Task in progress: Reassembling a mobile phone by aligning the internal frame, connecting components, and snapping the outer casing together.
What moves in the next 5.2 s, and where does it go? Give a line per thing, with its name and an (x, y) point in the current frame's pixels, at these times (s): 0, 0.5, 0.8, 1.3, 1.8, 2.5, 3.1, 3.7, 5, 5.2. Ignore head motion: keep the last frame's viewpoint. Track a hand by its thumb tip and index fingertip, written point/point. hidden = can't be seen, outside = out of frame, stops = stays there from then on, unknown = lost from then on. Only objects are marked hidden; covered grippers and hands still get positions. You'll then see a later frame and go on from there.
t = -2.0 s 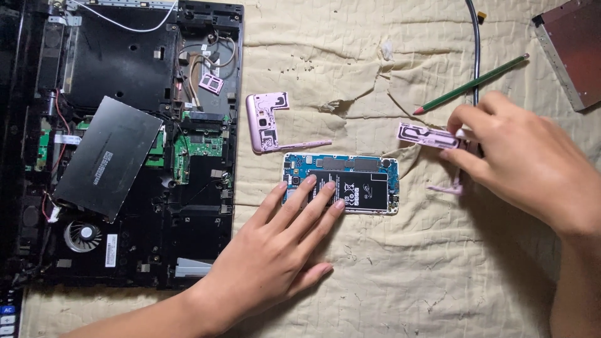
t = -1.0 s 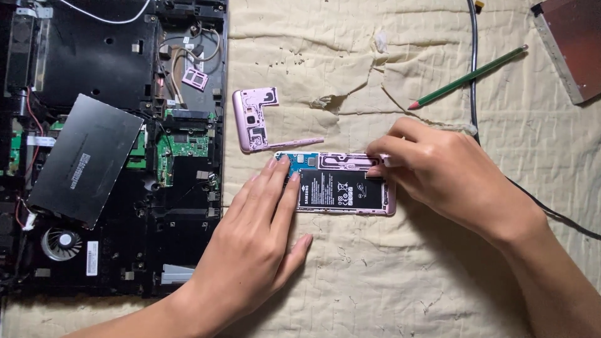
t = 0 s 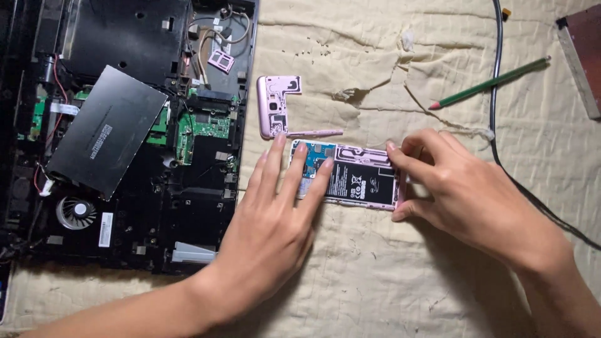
Samsung phone body: (346, 176) (346, 173) (349, 185) (385, 222) (400, 256) (367, 282) (282, 195) (310, 220) (324, 164) (323, 169)
pink lower inner frame: (383, 165) (391, 163) (402, 192) (418, 232) (418, 274) (348, 237) (264, 192) hidden (261, 123) (262, 126)
pink upper inner frame with camera cutout: (275, 107) (275, 107) (275, 107) (275, 107) (275, 107) (275, 107) (275, 107) (307, 106) (433, 206) (409, 210)
white screwdriver: hidden hidden hidden (501, 272) (484, 319) (433, 261) (384, 175) hidden (528, 226) (499, 238)
left hand: (312, 216)/(328, 159) (368, 193)/(390, 159) (361, 198)/(384, 174) (409, 269)/(416, 232) (396, 295)/(397, 265) (343, 281)/(352, 259) (223, 195)/(254, 161) (296, 223)/(296, 220) (327, 162)/(338, 140) (334, 175)/(348, 153)
right hand: (400, 216)/(385, 146) (404, 223)/(394, 157) (412, 203)/(406, 186) (427, 252)/(414, 246) (413, 265)/(417, 251) (387, 264)/(392, 267) (362, 160)/(362, 163) (319, 140)/(337, 122) (450, 193)/(450, 181) (434, 192)/(431, 183)

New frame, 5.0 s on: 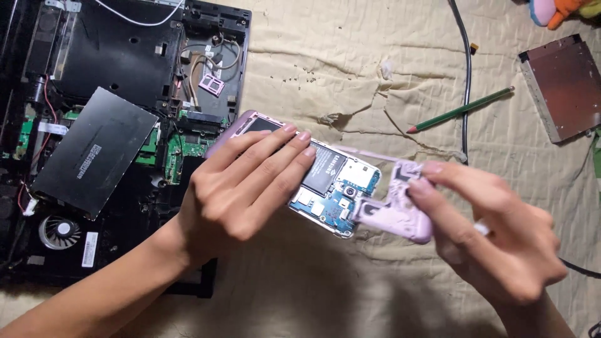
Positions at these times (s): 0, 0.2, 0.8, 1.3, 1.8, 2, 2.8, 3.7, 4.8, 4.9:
Samsung phone body: (299, 171) (298, 175) (311, 189) (306, 193) (328, 222) (331, 227) (337, 214) (312, 185) (310, 179) (310, 179)
pink lower inner frame: (239, 131) (242, 133) (251, 146) (253, 150) (281, 183) (293, 198) hidden (299, 147) (303, 137) (303, 137)
pink upper inner frame with camera cutout: (399, 211) (377, 215) (355, 238) (343, 234) (359, 262) (358, 256) (360, 234) (321, 233) (310, 221) (310, 221)
dark phone display panel: (94, 154) (94, 154) (94, 154) (94, 154) (94, 154) (94, 154) (94, 154) (94, 154) (98, 129) (100, 126)
white screwdriver: (481, 228) (456, 239) hidden hidden (427, 335) (436, 316) (406, 251) (424, 191) hidden hidden
left hand: (302, 170)/(311, 149) (309, 182)/(321, 161) (301, 208)/(304, 202) (299, 208)/(302, 195) (356, 295)/(359, 244) (356, 289)/(355, 264) (347, 253)/(343, 236) (293, 255)/(316, 220) (121, 136)/(87, 58) (122, 134)/(88, 51)
right hand: (415, 199)/(413, 188) (400, 198)/(396, 189) (376, 254)/(354, 229) (370, 241)/(359, 216) (384, 276)/(379, 252) (373, 271)/(377, 248) (370, 239)/(364, 204) (404, 197)/(403, 177) unknown

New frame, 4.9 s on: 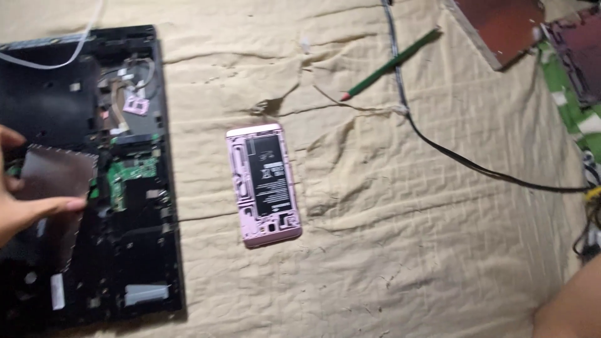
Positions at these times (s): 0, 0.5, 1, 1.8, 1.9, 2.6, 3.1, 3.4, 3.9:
Samsung phone body: (264, 185) (264, 185) (264, 185) (264, 185) (264, 185) (264, 185) (261, 198) stops
pink phone back cover: (577, 58) (598, 72) (518, 38) (258, 199) (258, 197) (268, 204) (270, 198) stops
dark phone display panel: (49, 202) (36, 213) (15, 233) stops

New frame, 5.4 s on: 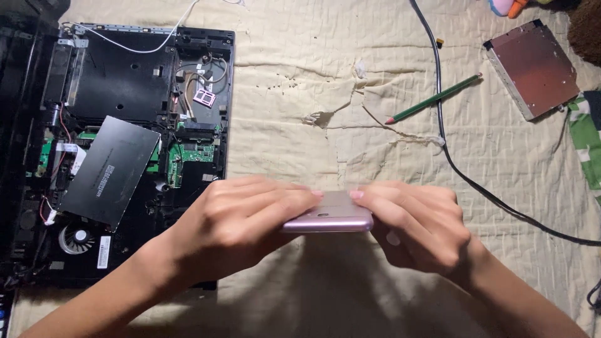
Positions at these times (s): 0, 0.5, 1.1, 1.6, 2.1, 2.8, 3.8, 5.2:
Samsung phone body: (329, 212) (335, 223) (346, 211) (338, 217) (344, 230) (320, 193) (315, 187) (318, 213)
pink phone back cover: (329, 206) (335, 216) (343, 205) (336, 211) (343, 223) hidden hidden (322, 207)
white screwdriver: (393, 238) (394, 261) hidden hidden (366, 240) (363, 191) (370, 179) (414, 154)
left hand: (303, 229)/(311, 198) (307, 237)/(311, 213) (285, 221)/(309, 196) (287, 215)/(304, 199) (290, 243)/(318, 220) (289, 211)/(307, 176) (289, 205)/(302, 168) (286, 224)/(307, 192)
right hand: (364, 209)/(359, 194) (367, 233)/(360, 214) (370, 227)/(346, 203) (367, 224)/(345, 203) (359, 242)/(332, 223) (338, 199)/(333, 190) (341, 189)/(331, 167) (391, 153)/(387, 151)

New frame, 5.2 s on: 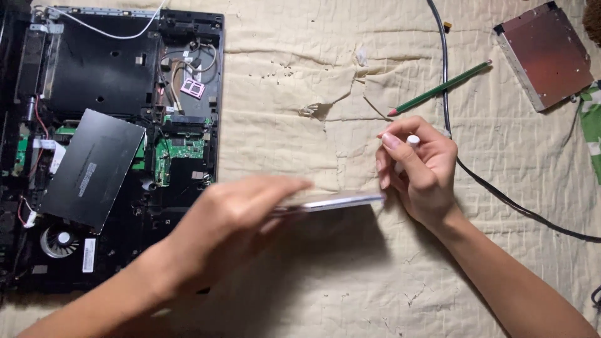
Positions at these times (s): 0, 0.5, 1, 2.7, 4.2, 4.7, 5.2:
Samsung phone body: (315, 205) (317, 209) (324, 218) (319, 200) (302, 190) (304, 192) (320, 201)
pink phone back cover: (319, 198) (321, 205) (325, 213) (317, 195) (283, 189) (275, 189) (320, 199)
pink dual-slot SIM tray: (193, 87) (193, 87) (193, 87) hidden (289, 192) hidden hidden
white screwdriver: (412, 142) (357, 162) hidden hidden (315, 192) stops
left hand: (282, 217)/(303, 183) (282, 225)/(304, 205) (286, 244)/(307, 222) (277, 215)/(301, 190) (276, 207)/(295, 190) (271, 207)/(289, 186) (268, 223)/(289, 198)
right hand: (388, 141)/(384, 140) (354, 171)/(344, 163) (218, 121)/(220, 120) unknown

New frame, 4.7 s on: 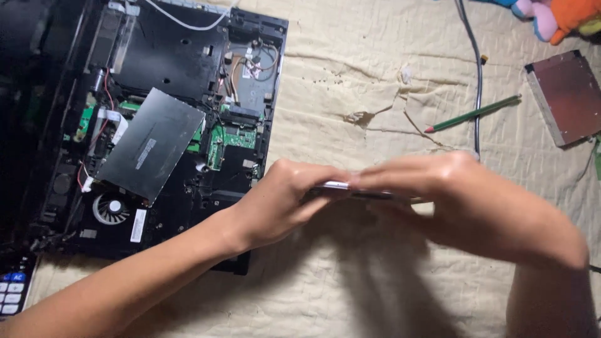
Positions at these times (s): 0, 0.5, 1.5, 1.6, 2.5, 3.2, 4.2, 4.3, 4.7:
Samsung phone body: (366, 191) (379, 201) (383, 199) (384, 201) (376, 200) (380, 201) (369, 188) (369, 188) (366, 191)
pink phone back cover: (338, 184) (379, 199) (383, 198) (384, 199) (374, 198) (375, 198) (363, 180) (363, 180) (362, 169)
left hand: (331, 200)/(353, 183) (323, 214)/(350, 194) (334, 211)/(352, 196) (336, 209)/(352, 195) (324, 215)/(356, 195) (327, 215)/(356, 195) (334, 197)/(349, 187) (336, 194)/(349, 186) (343, 183)/(346, 184)
right hand: (388, 220)/(350, 189) (270, 76)/(257, 72) (270, 74)/(273, 62) (309, 97)/(312, 88) (421, 204)/(413, 183) (411, 217)/(389, 192) (337, 206)/(374, 146) (336, 206)/(374, 146) (342, 211)/(373, 154)

